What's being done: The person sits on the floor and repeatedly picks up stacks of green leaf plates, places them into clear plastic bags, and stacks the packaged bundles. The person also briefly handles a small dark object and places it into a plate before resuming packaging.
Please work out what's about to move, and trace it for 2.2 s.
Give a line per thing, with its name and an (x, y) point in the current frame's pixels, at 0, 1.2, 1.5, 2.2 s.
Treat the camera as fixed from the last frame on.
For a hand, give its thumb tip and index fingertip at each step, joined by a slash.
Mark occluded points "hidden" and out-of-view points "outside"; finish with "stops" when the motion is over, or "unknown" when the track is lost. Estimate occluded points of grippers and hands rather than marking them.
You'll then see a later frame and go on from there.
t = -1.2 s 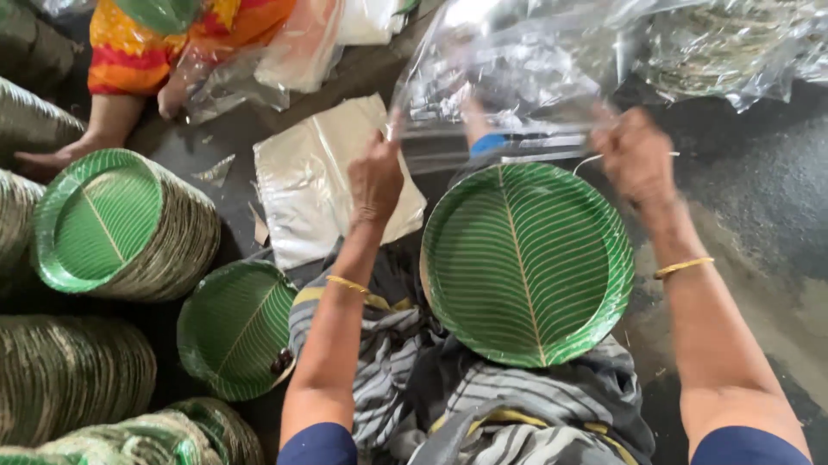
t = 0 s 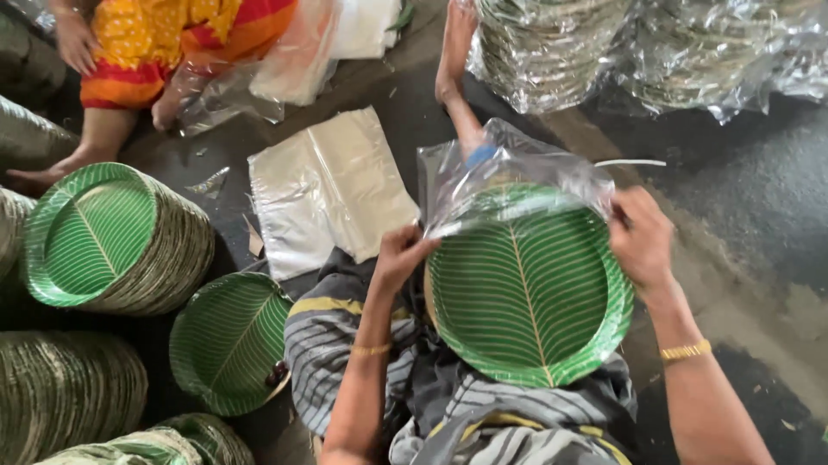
stack of green leaf plates: (528, 284) (531, 242) (503, 181) outside
clear plastic bag: (515, 183) (516, 243) (497, 189) outside
left hand: (435, 237)/(421, 246) (426, 338)/(425, 334) (405, 294)/(409, 303) (396, 287)/(400, 295)
right hand: (616, 215)/(608, 196) (592, 284)/(588, 280) (582, 209)/(581, 198) (496, 141)/(480, 106)

